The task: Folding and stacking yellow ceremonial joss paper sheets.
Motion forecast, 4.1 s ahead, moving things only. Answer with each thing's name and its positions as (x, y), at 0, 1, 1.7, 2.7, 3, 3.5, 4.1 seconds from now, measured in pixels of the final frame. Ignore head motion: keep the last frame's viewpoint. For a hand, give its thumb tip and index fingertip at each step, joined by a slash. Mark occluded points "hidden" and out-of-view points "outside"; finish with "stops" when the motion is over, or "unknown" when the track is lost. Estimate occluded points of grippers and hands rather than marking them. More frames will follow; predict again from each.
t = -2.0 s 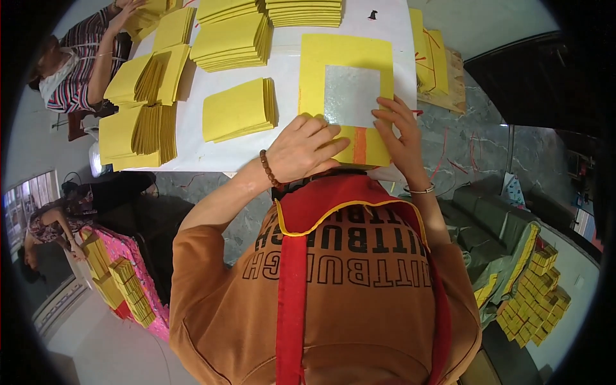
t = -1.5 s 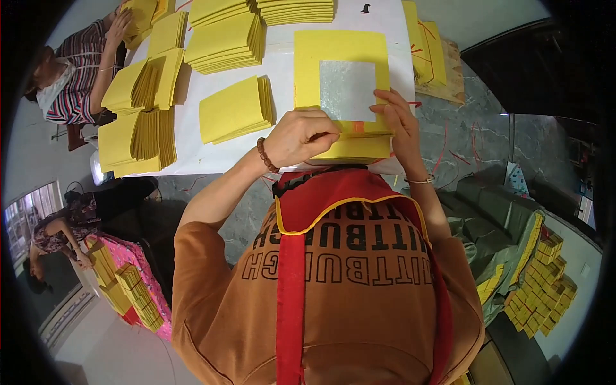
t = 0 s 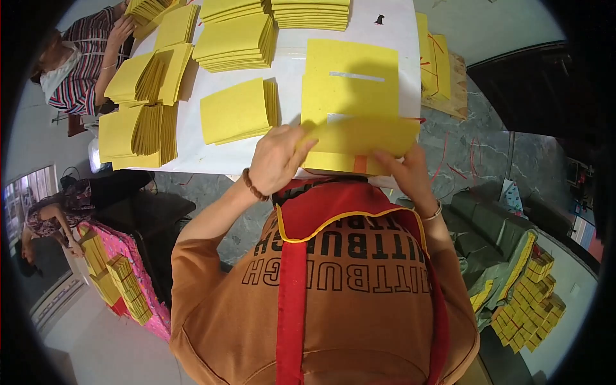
yellow joss paper sheet with silver foil: (354, 117) (351, 106) (352, 109) (234, 113) (235, 116) (235, 108) (235, 108)
left hand: (316, 149)/(316, 139) (311, 95)/(297, 69) (354, 130)/(362, 103) (235, 125)/(241, 104) (244, 136)/(247, 112) (242, 138)/(247, 108) (328, 167)/(344, 145)
right hand: (376, 158)/(376, 140) (385, 119)/(389, 102) (361, 139)/(368, 109) (413, 124)/(409, 113) (410, 123)/(407, 114) (405, 126)/(404, 117) (383, 133)/(381, 125)

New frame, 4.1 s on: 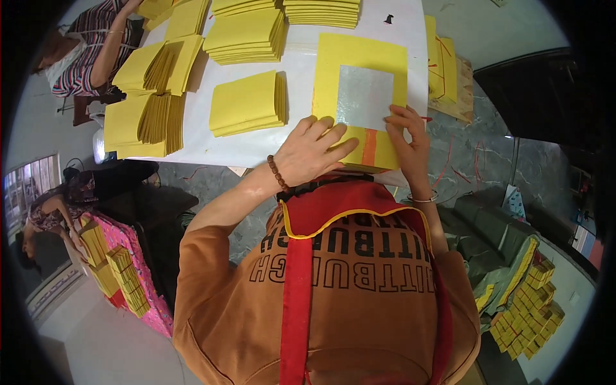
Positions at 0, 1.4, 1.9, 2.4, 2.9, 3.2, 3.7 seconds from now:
yellow joss paper sheet with silver foil: (361, 100) (359, 92) (359, 92) (361, 93) (360, 124) (364, 105) (363, 99)
left hand: (335, 160)/(352, 138) (340, 136)/(339, 137) (341, 134)/(339, 137) (339, 150)/(346, 129) (320, 132)/(338, 118) (329, 129)/(326, 121) (333, 108)/(329, 101)
right hand: (390, 128)/(389, 121) (383, 148)/(383, 125) (383, 150)/(383, 122) (387, 141)/(383, 128) (387, 142)/(388, 126) (384, 144)/(382, 129) (390, 118)/(396, 98)

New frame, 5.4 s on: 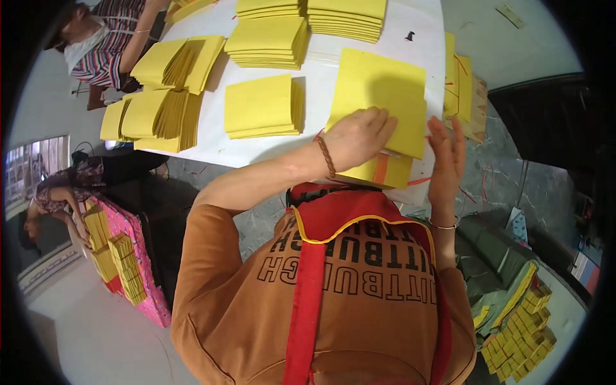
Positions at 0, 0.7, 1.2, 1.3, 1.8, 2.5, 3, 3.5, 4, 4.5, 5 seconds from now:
yellow joss paper sheet with silver foil: (377, 122) (256, 103) (263, 104) stops
left hand: (374, 138)/(391, 117) (254, 120)/(269, 99) (262, 141)/(276, 109) (261, 141)/(276, 108) (335, 173)/(356, 149) (347, 156)/(346, 154) (345, 150)/(344, 151) (346, 146)/(344, 146) (328, 136)/(350, 124) (340, 126)/(335, 124) (338, 111)/(335, 110)
right hand: (439, 142)/(444, 117) (423, 144)/(419, 135) (403, 150)/(405, 136) (398, 151)/(399, 138) (395, 150)/(396, 140) (409, 143)/(400, 141) (420, 142)/(402, 141) (407, 150)/(400, 144) (402, 153)/(405, 141) (398, 150)/(400, 135) (400, 133)/(405, 113)

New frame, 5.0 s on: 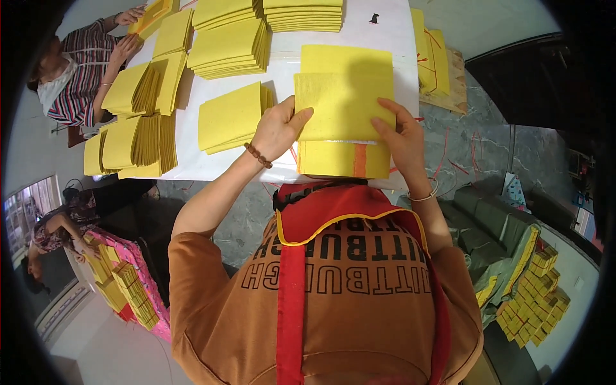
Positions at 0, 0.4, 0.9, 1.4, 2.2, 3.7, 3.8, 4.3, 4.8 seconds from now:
yellow joss paper sheet with silver foil: (345, 107) (344, 105) (346, 104) (343, 108) (345, 104) (240, 115) hidden hidden hidden
stack of folded yellow joss paper: (235, 118) (235, 118) (235, 118) (235, 118) (235, 118) (239, 120) (236, 122) (224, 121) (380, 6)
left hand: (308, 109)/(306, 108) (309, 108)/(305, 112) (323, 104)/(312, 78) (355, 133)/(359, 97) (338, 125)/(354, 100) (227, 120)/(225, 120) (223, 121)/(226, 121) (210, 124)/(202, 113) (346, 8)/outside
right hand: (375, 121)/(378, 100) (375, 113)/(378, 97) (376, 108)/(379, 97) (365, 141)/(376, 113) (401, 128)/(406, 99) (256, 148)/(267, 138) (254, 154)/(266, 140) (242, 149)/(241, 120) (405, 41)/(442, 6)

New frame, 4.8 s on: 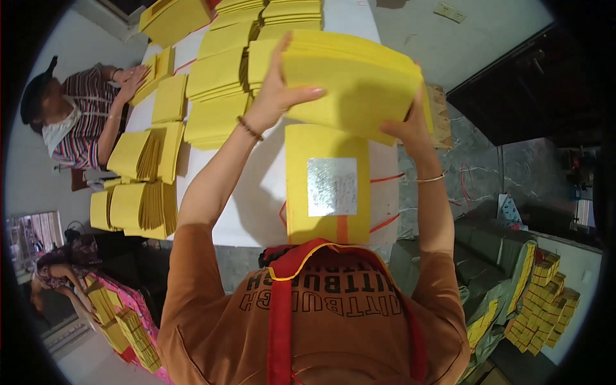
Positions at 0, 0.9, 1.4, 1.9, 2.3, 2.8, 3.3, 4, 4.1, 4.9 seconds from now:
stack of folded yellow joss paper: (350, 85) (394, 93) (383, 77) (355, 85) (361, 97) (353, 105) (347, 107) (332, 110) (333, 110) (292, 118)
left hand: (320, 90)/(294, 43) (371, 86)/(359, 49) (335, 48)/(344, 39) (311, 103)/(305, 63) (314, 96)/(309, 69) (307, 102)/(300, 76) (316, 109)/(301, 83) (305, 109)/(284, 91) (306, 109)/(284, 92) (273, 136)/(244, 118)
right hand: (374, 117)/(411, 66) (411, 104)/(404, 96) (404, 88)/(379, 77) (378, 94)/(351, 86) (375, 105)/(351, 99) (363, 113)/(342, 106) (362, 114)/(336, 107) (357, 119)/(332, 112) (357, 119)/(332, 112) (340, 109)/(311, 112)

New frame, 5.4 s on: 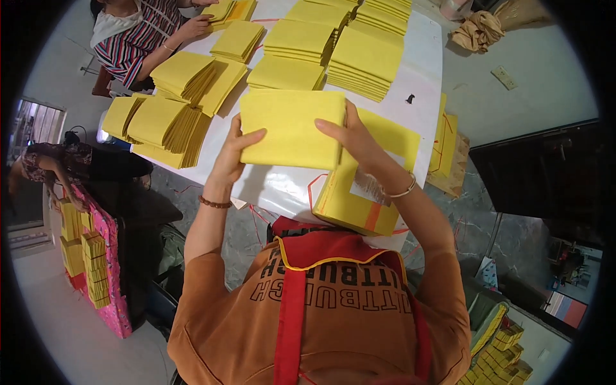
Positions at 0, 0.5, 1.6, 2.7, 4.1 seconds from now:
stack of folded yellow joss paper: (293, 128) (269, 125) (264, 129) stops
left hand: (266, 131)/(255, 108) (249, 122)/(245, 117) (341, 220)/(353, 201) (349, 201)/(348, 199) (347, 201)/(348, 197)
right hand: (324, 118)/(346, 94) (418, 151)/(413, 141) (385, 203)/(387, 193) (401, 192)/(392, 187) (381, 206)/(385, 196)

